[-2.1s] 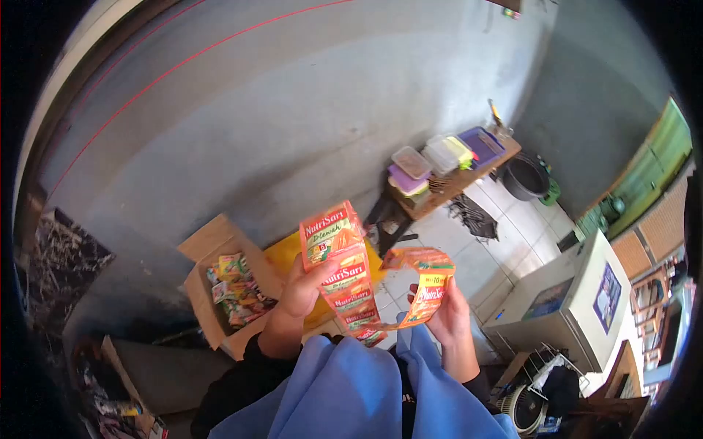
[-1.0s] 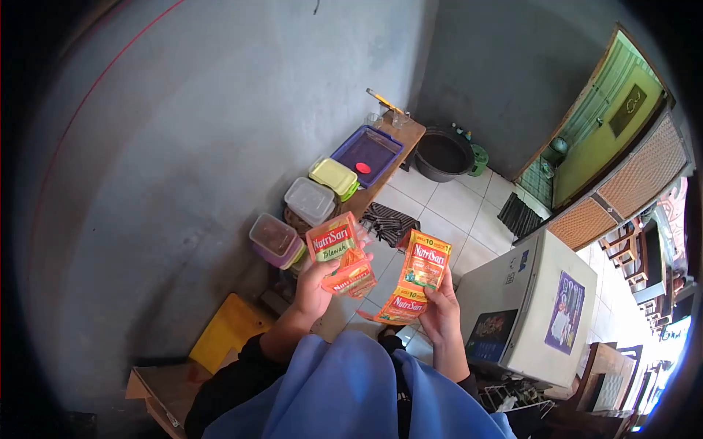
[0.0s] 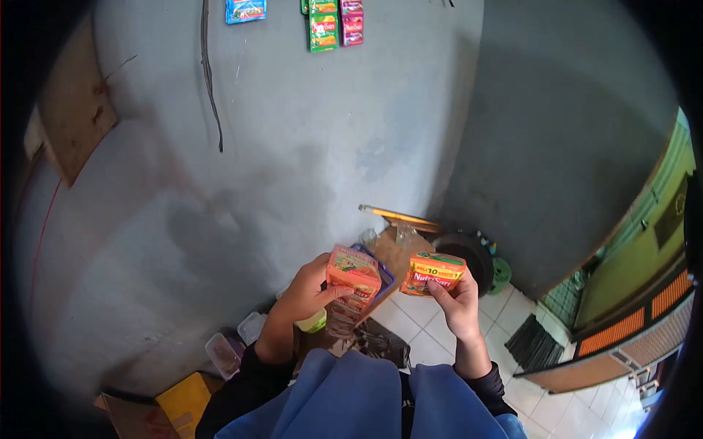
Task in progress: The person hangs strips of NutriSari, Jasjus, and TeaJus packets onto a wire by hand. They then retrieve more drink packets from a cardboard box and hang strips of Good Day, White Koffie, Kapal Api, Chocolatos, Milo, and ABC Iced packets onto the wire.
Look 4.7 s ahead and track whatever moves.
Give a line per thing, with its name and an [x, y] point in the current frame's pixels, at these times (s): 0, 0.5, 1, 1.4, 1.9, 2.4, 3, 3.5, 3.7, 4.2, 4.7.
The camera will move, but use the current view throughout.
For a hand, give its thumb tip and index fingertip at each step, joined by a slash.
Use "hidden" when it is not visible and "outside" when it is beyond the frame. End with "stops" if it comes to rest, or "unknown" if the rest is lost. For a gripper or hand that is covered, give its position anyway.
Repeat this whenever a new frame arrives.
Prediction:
peach NutriSari Blewah packet strip: [351, 283] [346, 110] [356, 14] [364, 4] [335, 8] [337, 12] [362, 24] [362, 24] [364, 25] [370, 26] [370, 26]
orange NutriSari Sweet Orange packet strip: [433, 274] [428, 116] [430, 9] outside [411, 1] outside [382, 4] [387, 5] [382, 4] [392, 5] [392, 5]
left hand: [353, 292]/[353, 267] [349, 66]/[342, 57] outside outside outside outside outside outside outside [379, 52]/[384, 33] [354, 187]/[337, 177]
right hand: [432, 280]/[435, 263] [435, 75]/[438, 58] outside outside outside outside outside outside outside [394, 16]/[405, 4] [363, 159]/[360, 141]

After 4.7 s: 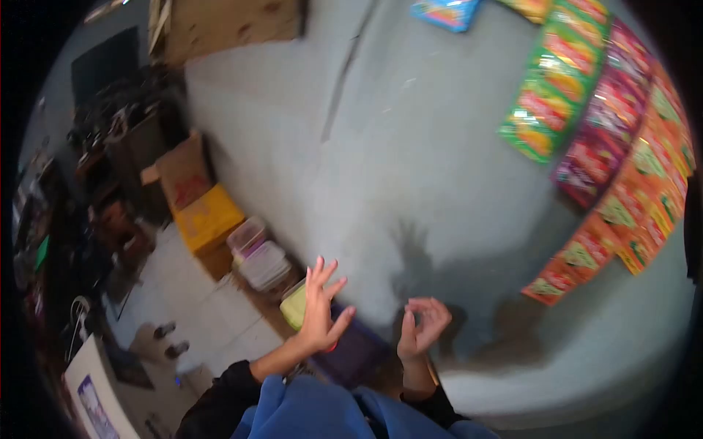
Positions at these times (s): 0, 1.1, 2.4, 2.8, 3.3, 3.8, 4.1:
left hand: [352, 307]/[345, 278] [136, 231]/[136, 220] [135, 162]/[137, 160] [170, 155]/[172, 155] [177, 166]/[180, 162] stops
right hand: [409, 312]/[433, 299] [156, 219]/[159, 211] [147, 153]/[150, 152] [174, 139]/[174, 140] [184, 177]/[190, 179] [183, 180]/[190, 181] [180, 173]/[184, 175]

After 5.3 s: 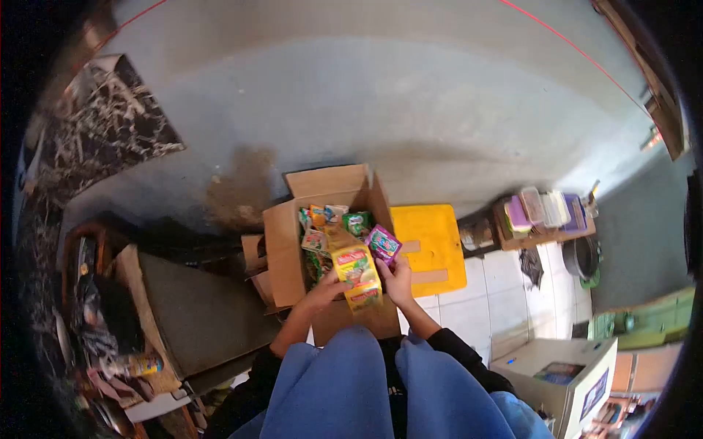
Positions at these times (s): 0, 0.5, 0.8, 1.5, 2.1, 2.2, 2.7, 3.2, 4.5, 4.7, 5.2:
yellow NutriSari Lemon Tea packet strip: [356, 269] [390, 248] [489, 268] [554, 232] [568, 204] [572, 200] [600, 148] [614, 141] [606, 151] [603, 151] [616, 165]
purple Jasjus packet strip: [383, 245] [489, 275] [561, 306] [610, 246] [616, 203] [619, 200] [651, 142] [647, 101] [648, 98] [645, 101] [654, 115]
left hand: [350, 285]/[354, 263] [444, 285]/[448, 244] [552, 280]/[549, 265] [596, 219]/[597, 219] [615, 193]/[613, 191] [620, 196]/[616, 190] [649, 153]/[644, 147] [662, 159]/[661, 147] [653, 139]/[652, 141] [652, 140]/[650, 142] [661, 158]/[657, 157]
right hand: [379, 260]/[381, 251] [502, 281]/[504, 271] [575, 307]/[572, 302] [621, 246]/[617, 244] [625, 203]/[622, 201] [628, 198]/[624, 196] [657, 143]/[657, 141] [654, 95]/[652, 88] [653, 97]/[657, 96] [650, 100]/[654, 100] [648, 174]/[650, 157]

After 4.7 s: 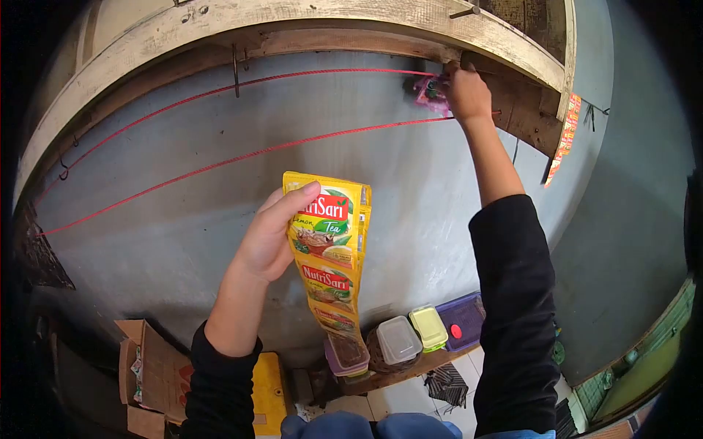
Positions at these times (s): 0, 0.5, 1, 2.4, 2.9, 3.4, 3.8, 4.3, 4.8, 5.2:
yellow NutriSari Lemon Tea packet strip: [328, 263] [386, 270] [535, 321] [587, 138] [583, 132] [580, 126] [576, 137] [577, 139] [576, 161] [576, 161]
purple Jasjus packet strip: [434, 94] [456, 99] stops
left hand: [306, 182]/[337, 188] [379, 202]/[398, 202] [518, 371]/[532, 346] [603, 134]/[599, 123] unknown
right hand: [442, 82]/[453, 73] [424, 259]/[437, 206] [547, 300]/[539, 271] [604, 101]/[601, 99] unknown

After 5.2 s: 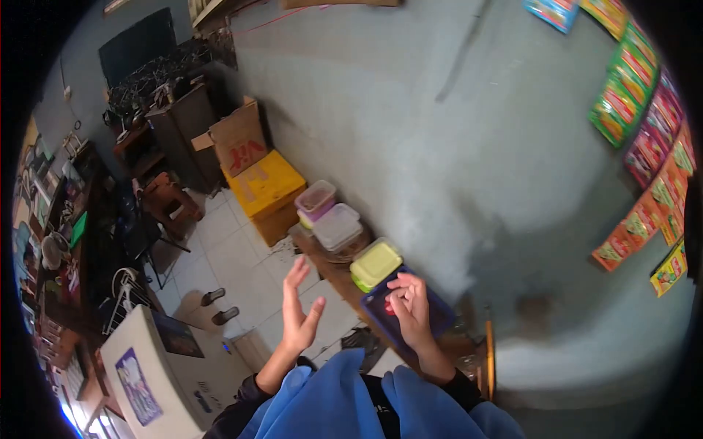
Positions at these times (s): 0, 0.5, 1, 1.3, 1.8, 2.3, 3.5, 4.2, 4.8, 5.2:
white and green TeaJus packet strip: hidden hidden hidden hidden [232, 126] [232, 126] [232, 126] [229, 129] [217, 130] [214, 122]
left hand: [325, 298]/[309, 267] [192, 261]/[192, 250] [178, 184]/[177, 178] [169, 176]/[169, 175] [163, 145]/[165, 145] [191, 120]/[194, 119] [232, 133]/[233, 130] [226, 132]/[228, 129] [213, 134]/[218, 134] [211, 126]/[218, 124]
right hand: [395, 295]/[402, 274] [239, 238]/[248, 224] [203, 176]/[204, 175] [202, 165]/[203, 166] [179, 146]/[183, 146] [202, 124]/[205, 123] [227, 141]/[231, 138] [226, 144]/[228, 144] [232, 143]/[236, 147] [231, 122]/[232, 125]

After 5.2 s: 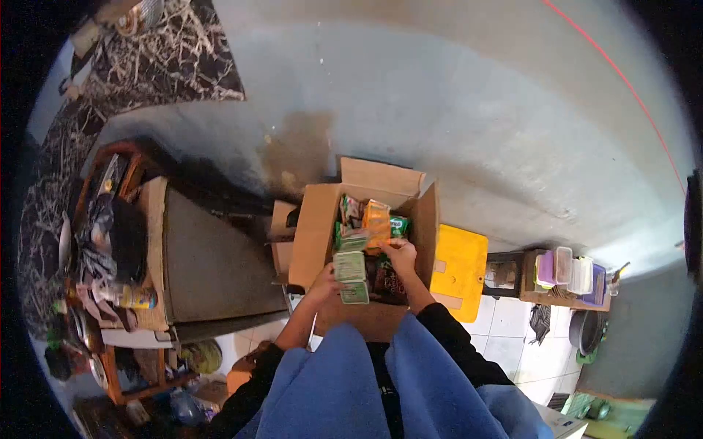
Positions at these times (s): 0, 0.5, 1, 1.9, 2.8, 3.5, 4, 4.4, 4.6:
white and green TeaJus packet strip: [350, 272] [384, 252] [588, 314] [619, 345] [649, 308] [650, 310] [653, 302] [650, 316] [652, 320]
orange Jasjus packet strip: [377, 225] [474, 284] [574, 398] [630, 345] [640, 313] [645, 295] [636, 283] [624, 294] [629, 289]
left hand: [344, 283]/[346, 264] [369, 247]/[381, 237] [572, 325]/[581, 324] [620, 348]/[611, 355] [652, 304]/[649, 298] [659, 288]/[658, 289] [659, 288]/[658, 285] [656, 296]/[655, 294] [657, 305]/[654, 299]
right hand: [384, 242]/[389, 246] [502, 304]/[495, 278] [568, 412]/[582, 380] [626, 355]/[632, 344] [647, 313]/[649, 305] [646, 314]/[656, 292] [645, 294]/[645, 281] [638, 289]/[640, 275] [647, 276]/[652, 266]

